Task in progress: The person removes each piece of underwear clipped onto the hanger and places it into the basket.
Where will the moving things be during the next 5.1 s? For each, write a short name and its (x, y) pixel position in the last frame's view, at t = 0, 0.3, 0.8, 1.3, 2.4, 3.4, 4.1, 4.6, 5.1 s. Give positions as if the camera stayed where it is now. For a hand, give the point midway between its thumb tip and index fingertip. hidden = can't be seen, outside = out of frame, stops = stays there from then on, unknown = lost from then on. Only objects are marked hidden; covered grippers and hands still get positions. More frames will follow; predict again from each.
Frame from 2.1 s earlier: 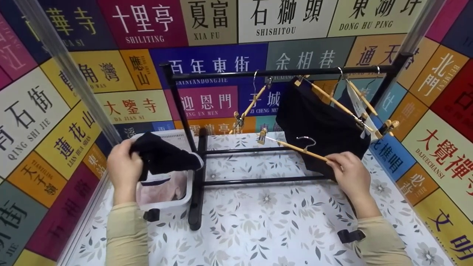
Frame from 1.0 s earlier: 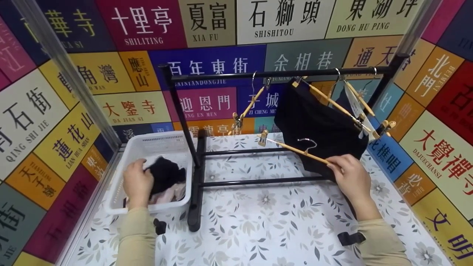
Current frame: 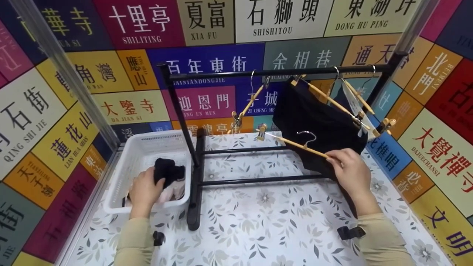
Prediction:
black underwear: (166, 171) (165, 172) (158, 173) (157, 178) stops
wooden clip hanger: (305, 148) (305, 145) (308, 138) (312, 129) (319, 113) (316, 100) (308, 94) (299, 93) (297, 97)
left hand: (164, 169) (169, 170) (178, 172) (189, 174) (210, 181) (231, 188) (244, 190) (249, 193) (251, 196)
right hand: (331, 153) (332, 151) (335, 144) (339, 137) (345, 123) (342, 111) (333, 103) (324, 103) (320, 106)

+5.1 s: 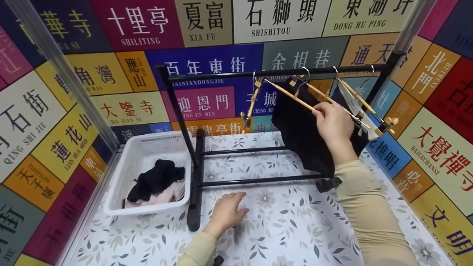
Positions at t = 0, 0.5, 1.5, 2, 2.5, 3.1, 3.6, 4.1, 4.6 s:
wooden clip hanger: (324, 96) (324, 96) (324, 96) (324, 96) (324, 96) (324, 96) (330, 100) (335, 96) (338, 102)
black underwear with gray trim: (305, 131) (305, 131) (305, 131) (305, 131) (305, 131) (305, 131) (321, 137) (326, 136) (329, 138)
left hand: (251, 197) (251, 198) (265, 191) (269, 187) (271, 184) (273, 182) (275, 180) (275, 175) (273, 169)
right hand: (319, 106) (322, 105) (316, 110) (317, 110) (337, 104) (347, 110) (356, 110) (362, 107) (368, 115)

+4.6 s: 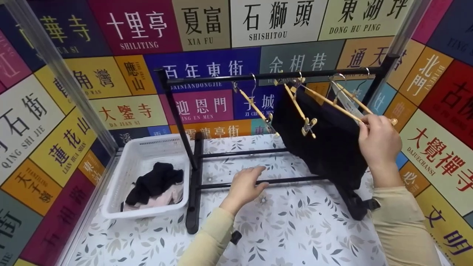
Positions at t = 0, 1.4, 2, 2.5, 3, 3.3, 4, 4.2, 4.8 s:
wooden clip hanger: (333, 104) (300, 155) (292, 160) (286, 165) (278, 174) (276, 175) (268, 176) (266, 179) (262, 182)
black underwear with gray trim: (322, 139) (303, 179) (296, 183) (289, 185) (284, 191) (282, 192) (274, 194) (272, 194) (267, 197)
left hand: (271, 171) (242, 160) (237, 159) (235, 157) (240, 161) (238, 167) (230, 172) (229, 173) (226, 178)
right hand: (364, 117) (331, 162) (324, 165) (319, 168) (312, 171) (309, 172) (300, 172) (298, 174) (293, 177)

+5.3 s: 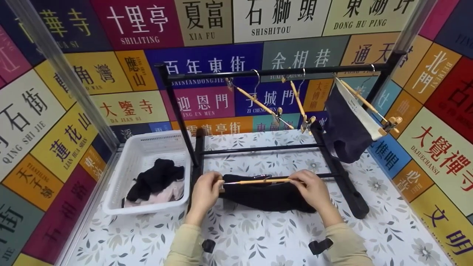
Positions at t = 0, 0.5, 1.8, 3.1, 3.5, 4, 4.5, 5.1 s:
left hand: (227, 175) (228, 174) (225, 174) (228, 171) (237, 173) (242, 177) (241, 179) (241, 182)

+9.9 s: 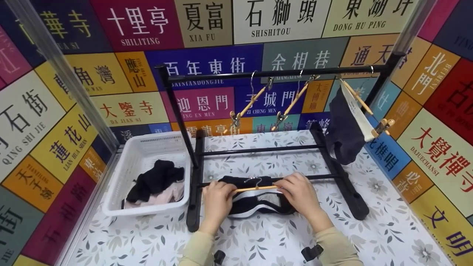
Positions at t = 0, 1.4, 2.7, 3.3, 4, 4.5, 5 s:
wooden clip hanger: (256, 188) (261, 188) (283, 182) stops
left hand: (241, 185) (244, 184) (262, 194) (270, 193) (271, 195) (269, 198) (267, 199)
right hand: (280, 182) (285, 183) (306, 185) stops

